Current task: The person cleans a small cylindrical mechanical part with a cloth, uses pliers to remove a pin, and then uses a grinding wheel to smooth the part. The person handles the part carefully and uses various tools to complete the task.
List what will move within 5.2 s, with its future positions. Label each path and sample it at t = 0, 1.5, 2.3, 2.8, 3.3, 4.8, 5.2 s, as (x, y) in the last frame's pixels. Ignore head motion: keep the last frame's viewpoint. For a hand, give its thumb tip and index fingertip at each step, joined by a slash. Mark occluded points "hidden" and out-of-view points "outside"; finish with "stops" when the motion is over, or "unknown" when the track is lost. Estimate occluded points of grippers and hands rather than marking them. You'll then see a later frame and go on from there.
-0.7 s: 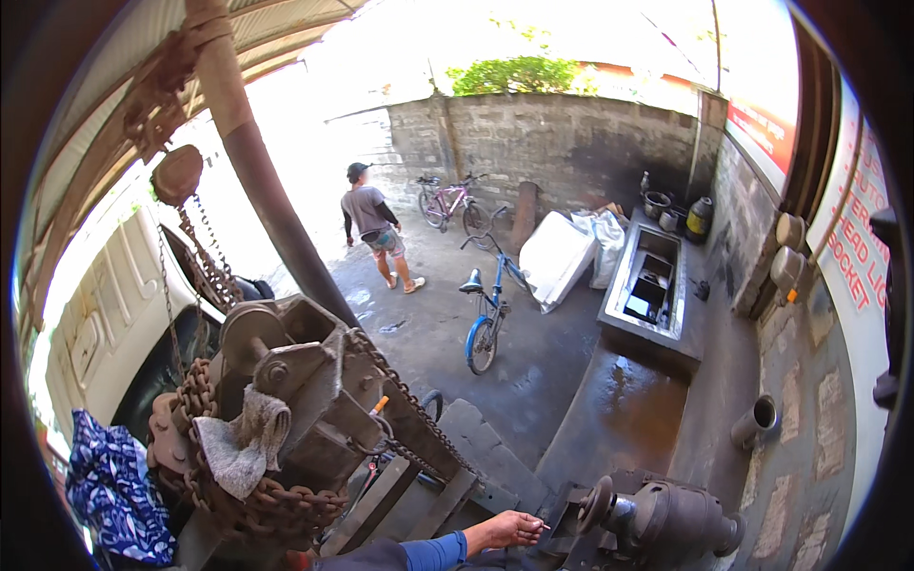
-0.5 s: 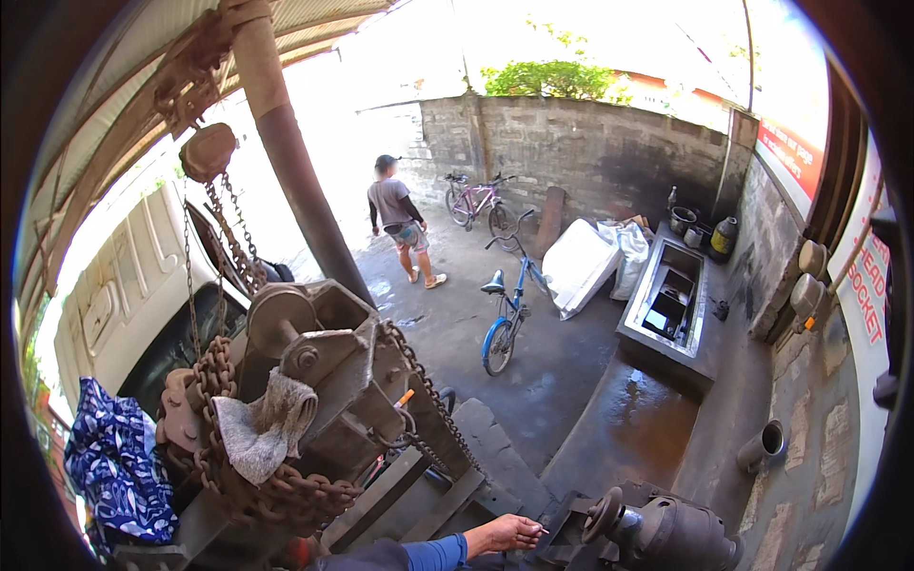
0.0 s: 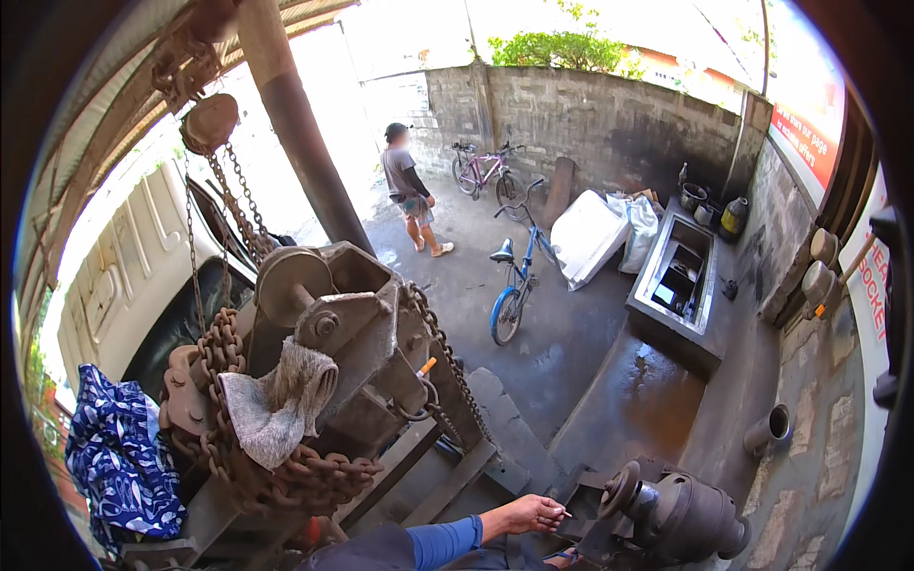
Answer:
small metal pin: (567, 514) (592, 522) (590, 525) (595, 523) (590, 522) (588, 520) (592, 526)
left hand: (560, 509)/(565, 513) (585, 517)/(590, 520) (579, 519)/(584, 521) (586, 515)/(590, 518) (577, 514)/(582, 519) (577, 514)/(584, 520) (581, 521)/(586, 525)
right hand: outside (600, 525)/(598, 522) (598, 527)/(592, 526) (604, 523)/(602, 520) (595, 524)/(591, 521) stops

